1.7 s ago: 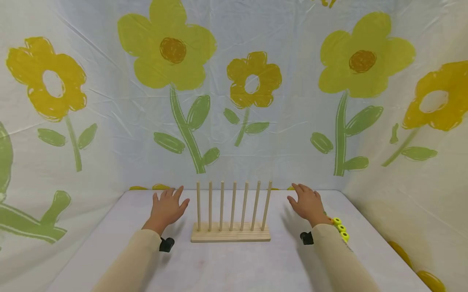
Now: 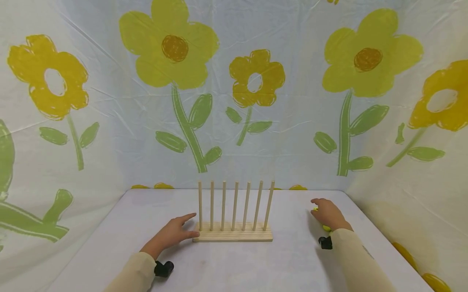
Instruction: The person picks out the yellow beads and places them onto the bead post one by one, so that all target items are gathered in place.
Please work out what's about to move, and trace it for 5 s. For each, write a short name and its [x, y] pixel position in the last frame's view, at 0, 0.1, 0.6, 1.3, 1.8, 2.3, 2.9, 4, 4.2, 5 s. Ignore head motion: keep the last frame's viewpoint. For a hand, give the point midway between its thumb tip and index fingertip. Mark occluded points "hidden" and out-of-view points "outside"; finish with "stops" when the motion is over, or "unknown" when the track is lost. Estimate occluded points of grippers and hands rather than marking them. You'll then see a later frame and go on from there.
yellow bead: hidden hidden hidden [321, 218] [319, 218] [312, 210] [303, 197] [287, 172] [284, 169] [260, 168]
right hand: [314, 209] [315, 211] [320, 216] [325, 220] [323, 220] [312, 212] [301, 198] [288, 173] [285, 170] [260, 167]

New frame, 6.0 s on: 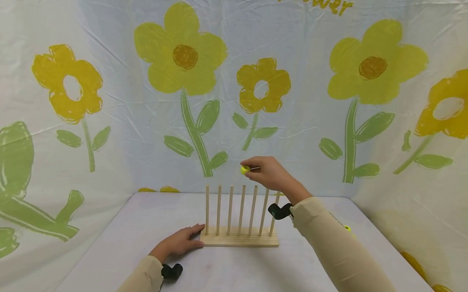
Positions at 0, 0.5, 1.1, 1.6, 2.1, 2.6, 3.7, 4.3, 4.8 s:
yellow bead: [245, 170] [233, 171] [219, 177] [211, 181] [207, 184] [207, 186] [207, 233] stops
right hand: [244, 169] [232, 171] [217, 177] [209, 183] [204, 186] [205, 187] [230, 182] [270, 178] [298, 188]

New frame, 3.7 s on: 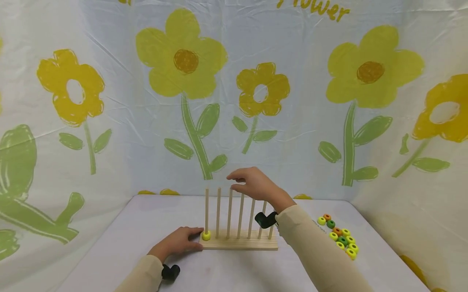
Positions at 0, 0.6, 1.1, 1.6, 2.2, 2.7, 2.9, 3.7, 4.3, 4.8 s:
right hand: [230, 185] [269, 180] [297, 191] [309, 204] [316, 212] [322, 217] [321, 218] [321, 220] [319, 226] [312, 222]

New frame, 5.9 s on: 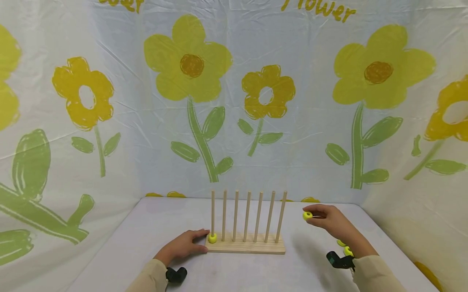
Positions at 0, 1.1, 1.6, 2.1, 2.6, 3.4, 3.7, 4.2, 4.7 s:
yellow bead: [307, 215] [295, 212] [282, 208] [267, 200] [252, 192] [234, 184] [228, 184] [220, 183] [214, 187]
right hand: [306, 216] [294, 214] [281, 210] [265, 202] [250, 195] [233, 186] [227, 185] [219, 185] [213, 187]

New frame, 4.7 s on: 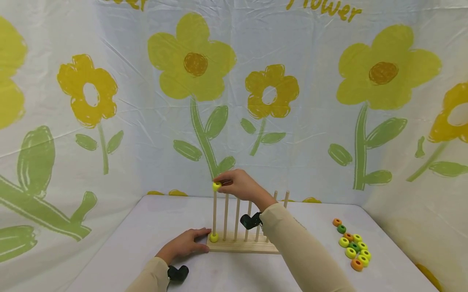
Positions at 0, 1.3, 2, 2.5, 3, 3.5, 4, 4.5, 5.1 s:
yellow bead: [216, 186] [214, 233] stops
right hand: [216, 186] [220, 187] [251, 186] [273, 187] [292, 192] [305, 202] [315, 214] [326, 226] [334, 235]

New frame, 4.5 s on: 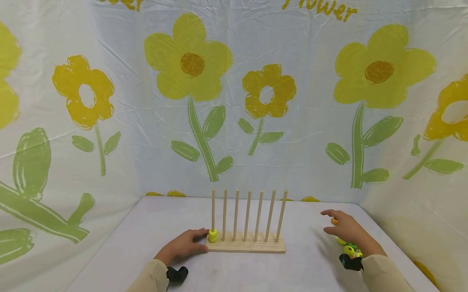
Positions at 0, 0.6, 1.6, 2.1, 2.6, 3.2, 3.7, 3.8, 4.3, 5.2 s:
yellow bead: [341, 241] hidden [341, 239] [339, 239] [333, 232] [325, 222] [321, 215] [320, 212] [311, 201] [290, 186]
right hand: [324, 224] [332, 233] [340, 243] [338, 243] [332, 236] [323, 225] [318, 216] [317, 215] [311, 203] [289, 187]

